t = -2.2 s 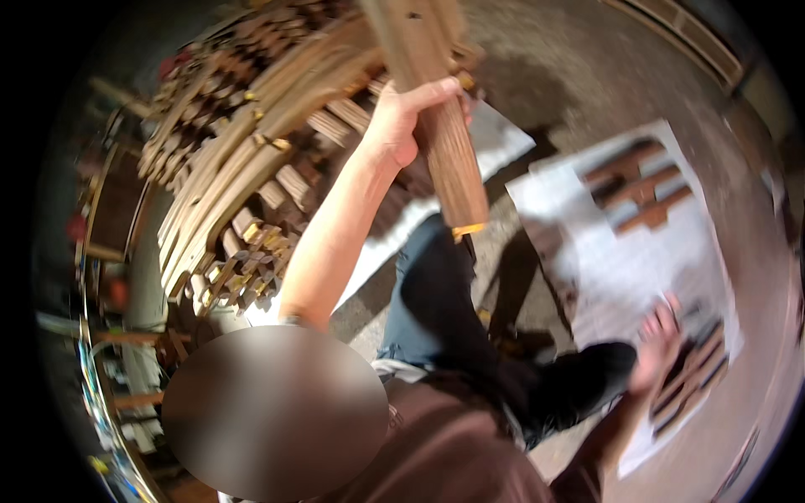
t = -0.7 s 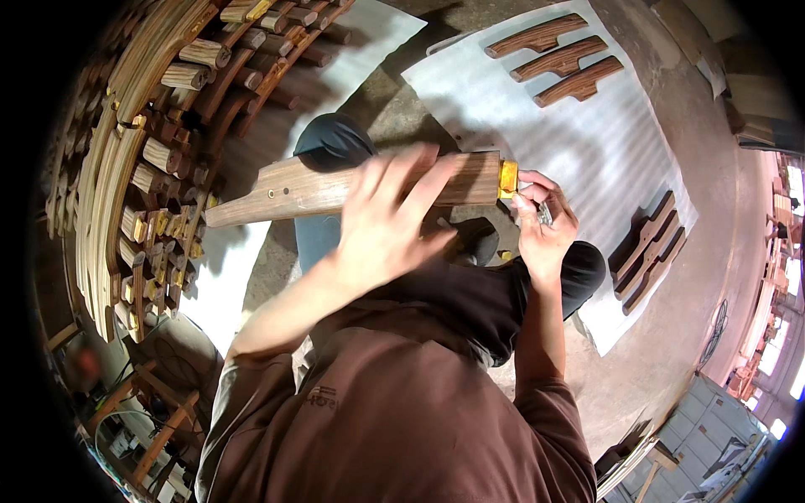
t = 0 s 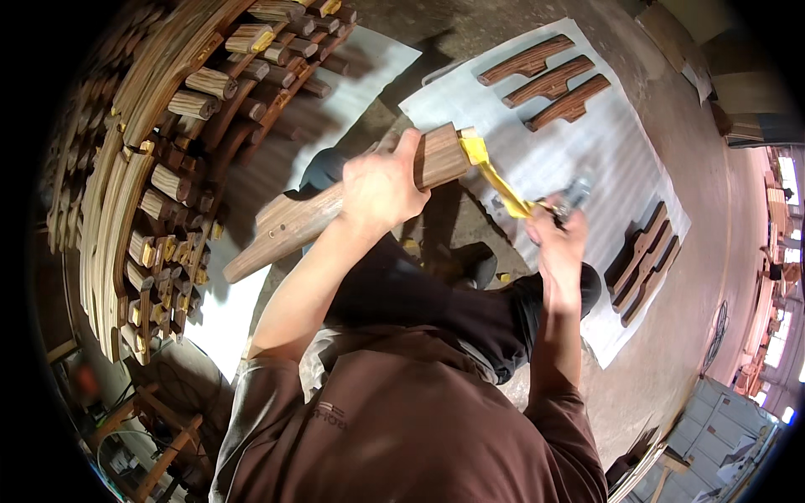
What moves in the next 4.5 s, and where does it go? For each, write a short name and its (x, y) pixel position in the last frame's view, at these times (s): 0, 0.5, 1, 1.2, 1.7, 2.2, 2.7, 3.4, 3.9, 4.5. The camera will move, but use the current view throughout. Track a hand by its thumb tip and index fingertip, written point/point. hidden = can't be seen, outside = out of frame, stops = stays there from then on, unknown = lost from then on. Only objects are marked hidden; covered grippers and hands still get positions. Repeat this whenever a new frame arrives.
shaped wooden furniture leg: (346, 204) (324, 221) (316, 234) (320, 235) (328, 243) (336, 244) (345, 237) (346, 232) (415, 94) (539, 85)
metal utility knife: (570, 199) (530, 211) (532, 191) (515, 175) (524, 191) (540, 205) (534, 214) (527, 192) (519, 197) (504, 204)
yellow tape strip: (496, 180) (506, 224) (501, 192) (488, 190) (492, 202) (502, 210) (500, 217) (505, 197) hidden hidden
yellow tape wad: hidden hidden hidden (279, 219) (264, 218) (247, 217) (230, 216) hidden hidden hidden
left hand: (419, 182)/(410, 139) (430, 184)/(416, 142) (409, 198)/(410, 154) (437, 210)/(430, 166) (264, 248)/(261, 238) (270, 241)/(271, 238) (221, 223)/(229, 213) (281, 287)/(270, 249) (375, 123)/(380, 127) (506, 110)/(508, 101)
right hand: (540, 207)/(544, 204) (513, 216)/(505, 205) (524, 177)/(504, 170) (483, 193)/(483, 171) (484, 205)/(489, 177) (491, 213)/(498, 182) (489, 221)/(497, 192) (500, 187)/(499, 181) (446, 218)/(460, 230) (497, 201)/(538, 187)

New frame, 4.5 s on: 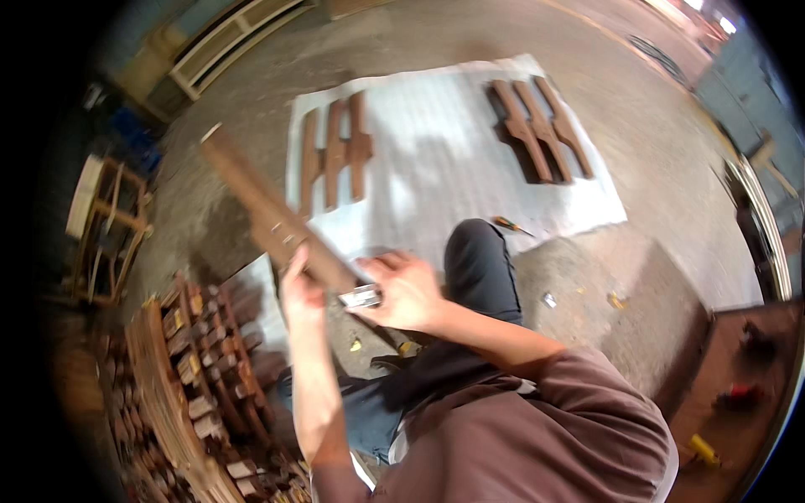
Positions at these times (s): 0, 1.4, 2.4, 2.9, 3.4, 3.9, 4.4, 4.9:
shaped wooden furniture leg: (283, 226) (487, 124) (490, 143) stops
shaped wooden furniture leg: hidden hidden (174, 392) (164, 351) (271, 263) (297, 243) (261, 301) (315, 386)
metal utility knife: (361, 297) (510, 174) (398, 251) (329, 266) (303, 265) (338, 270) (385, 236) (339, 269)
yellow tape strip: hidden hidden hidden hidden hidden hidden (212, 147) (310, 282)
left hand: (305, 246)/(306, 233) (347, 340)/(345, 337) (190, 408)/(176, 405) (191, 369)/(178, 362) (317, 306)/(291, 306) (337, 302)/(309, 301) (304, 376)/(291, 359) (352, 474)/(336, 439)
right hand: (355, 302)/(364, 260) (514, 177)/(522, 172) (393, 264)/(401, 266) (316, 286)/(310, 282) (292, 279)/(282, 263) (325, 263)/(329, 262) (366, 251)/(360, 243) (315, 285)/(310, 270)

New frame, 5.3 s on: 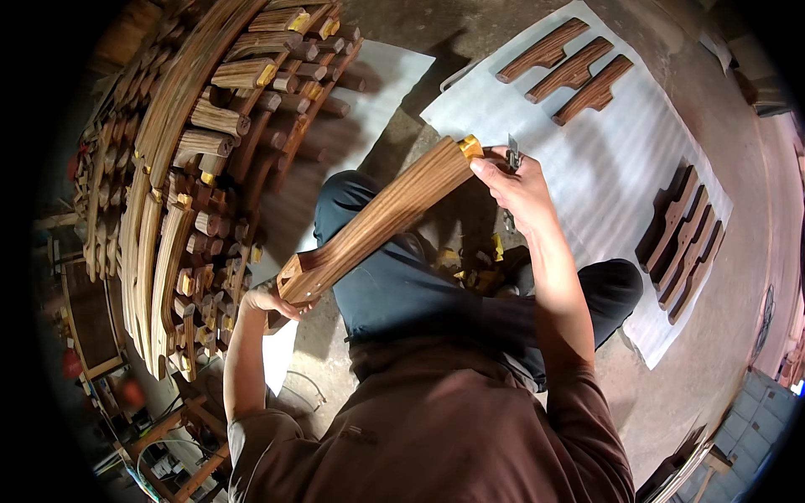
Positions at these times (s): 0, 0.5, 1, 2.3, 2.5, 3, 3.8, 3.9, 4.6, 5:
shaped wooden furniture leg: (365, 229) (372, 239) (344, 207) (351, 254) (343, 253) (284, 216) (408, 62) (464, 51) (677, 221) (668, 211)
metal utility knife: (513, 166) (512, 184) (513, 201) (533, 178) (567, 195) (512, 214) (560, 232) (587, 232) (638, 271) (634, 253)
yellow tape strip: (470, 148) (477, 173) (407, 123) (491, 190) (499, 196) hidden hidden hidden hidden hidden
left hand: (297, 322)/(318, 293) (326, 262)/(288, 202) (393, 196)/(359, 158) (421, 222)/(402, 184) (409, 211)/(391, 175) (337, 102)/(281, 82) outside outside (386, 152)/(386, 148) (386, 172)/(385, 168)
right hand: (475, 160)/(478, 161) (478, 187)/(478, 184) (476, 204)/(475, 199) (525, 172)/(533, 174) (553, 189)/(564, 197) (514, 214)/(514, 209) (491, 216)/(532, 171) (524, 208)/(564, 174) (634, 266)/(643, 268) (629, 248)/(635, 253)

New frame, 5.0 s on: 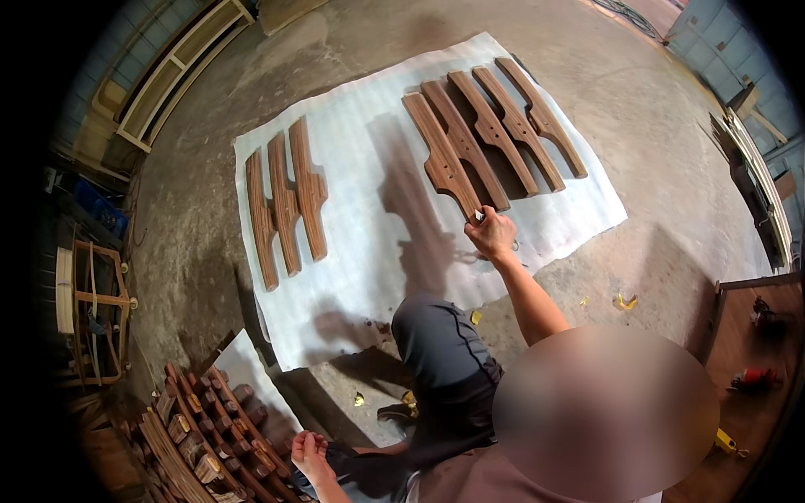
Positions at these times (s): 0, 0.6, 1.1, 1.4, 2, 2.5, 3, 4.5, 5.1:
shaped wooden furniture leg: hidden hidden hidden hidden hidden outside (204, 489) (334, 479) (307, 476)
metal utility knife: (479, 218) (479, 208) (484, 207) (465, 199) (458, 187) (373, 308) (385, 320) (337, 322) (318, 386)
yellow tape strip: hidden hidden hidden hidden hidden hidden hidden (290, 369) (292, 393)
left hand: (308, 435)/(306, 433) (321, 420)/(319, 417) (330, 417)/(328, 415) (332, 420)/(330, 418) (320, 431)/(318, 429) (255, 480)/(249, 481) outside (358, 500)/(336, 495) outside/(353, 500)
right hand: (471, 223)/(481, 214) (473, 213)/(483, 205) (474, 211)/(485, 200) (458, 205)/(470, 195) (435, 166)/(439, 174) (341, 295)/(350, 298) (361, 312)/(370, 312) (312, 326)/(297, 300) (283, 388)/(285, 368)

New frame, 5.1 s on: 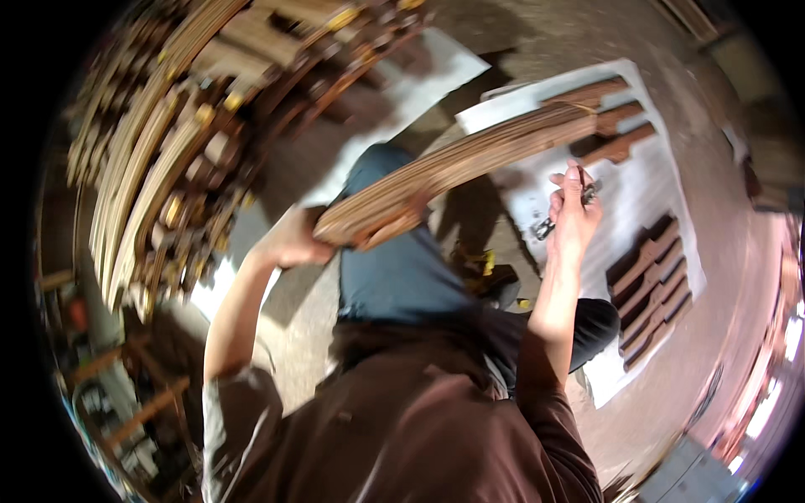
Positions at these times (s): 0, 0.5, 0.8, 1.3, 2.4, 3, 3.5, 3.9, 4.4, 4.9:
shaped wooden furniture leg: (428, 179) (411, 216) (429, 224) (433, 258) (438, 239) (414, 245) (403, 245) (404, 243) (407, 247) (403, 257)
metal utility knife: (570, 207) (563, 208) (573, 221) (580, 245) (590, 266) (586, 254) (531, 254) (550, 237) (533, 234) (523, 236)
yellow tape strip: (574, 183) (553, 174) (555, 199) (561, 238) (543, 201) (557, 229) (517, 209) (517, 211) (522, 220) (524, 230)
left hand: (327, 249)/(333, 226) (285, 260)/(279, 242) (302, 275)/(302, 228) (446, 258)/(470, 216) (428, 249)/(436, 201) (428, 252)/(441, 208) (418, 249)/(427, 201) (419, 252)/(429, 204) (422, 255)/(431, 212) (423, 260)/(436, 219)
right hand: (572, 170)/(570, 163) (548, 185)/(545, 171) (543, 207)/(546, 196) (547, 239)/(548, 221) (569, 263)/(573, 257) (570, 247)/(567, 249) (524, 254)/(533, 245) (544, 246)/(553, 247) (530, 238)/(540, 245) (523, 242)/(536, 246)

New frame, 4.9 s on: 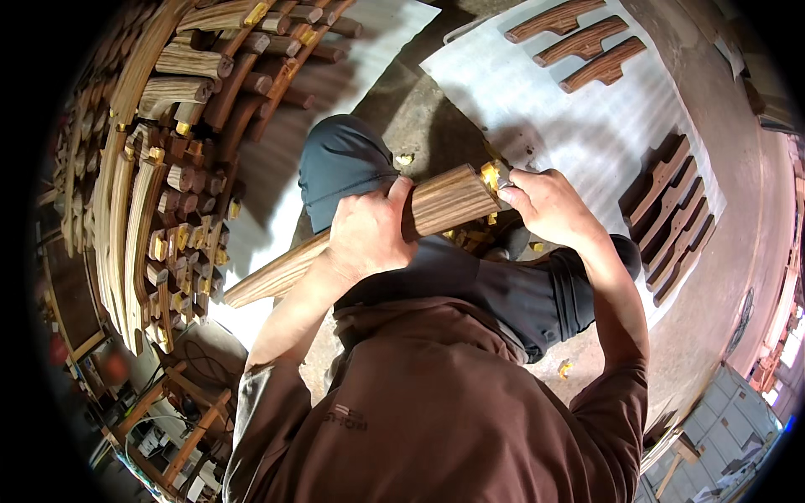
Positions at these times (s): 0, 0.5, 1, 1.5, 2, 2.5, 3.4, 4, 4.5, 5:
shaped wooden furniture leg: (361, 236) (362, 243) (365, 240) (359, 219) (352, 215) (353, 217) (354, 226) (360, 205) (284, 110) (377, 188)
metal utility knife: (506, 179) (551, 215) (522, 167) (542, 187) (517, 172) (513, 174) (486, 163) (513, 176) (551, 101) (627, 139)
yellow tape strip: (491, 175) (502, 189) (500, 182) (524, 193) (520, 164) (512, 121) (512, 121) (512, 121) hidden hidden
left hand: (401, 230)/(403, 182) (407, 234)/(412, 196) (406, 242)/(414, 198) (382, 225)/(377, 181) (381, 219)/(372, 172) (384, 221)/(374, 171) (386, 224)/(381, 176) (373, 220)/(377, 161) (275, 93)/(347, 40) (385, 231)/(428, 148)
right hand: (506, 186)/(523, 187) (522, 161)/(528, 188) (502, 176)/(511, 172) (526, 195)/(523, 189) (496, 177)/(508, 160) (494, 176)/(515, 159) (484, 164)/(489, 153) (510, 181)/(519, 172) (505, 85)/(508, 57) (563, 114)/(548, 108)

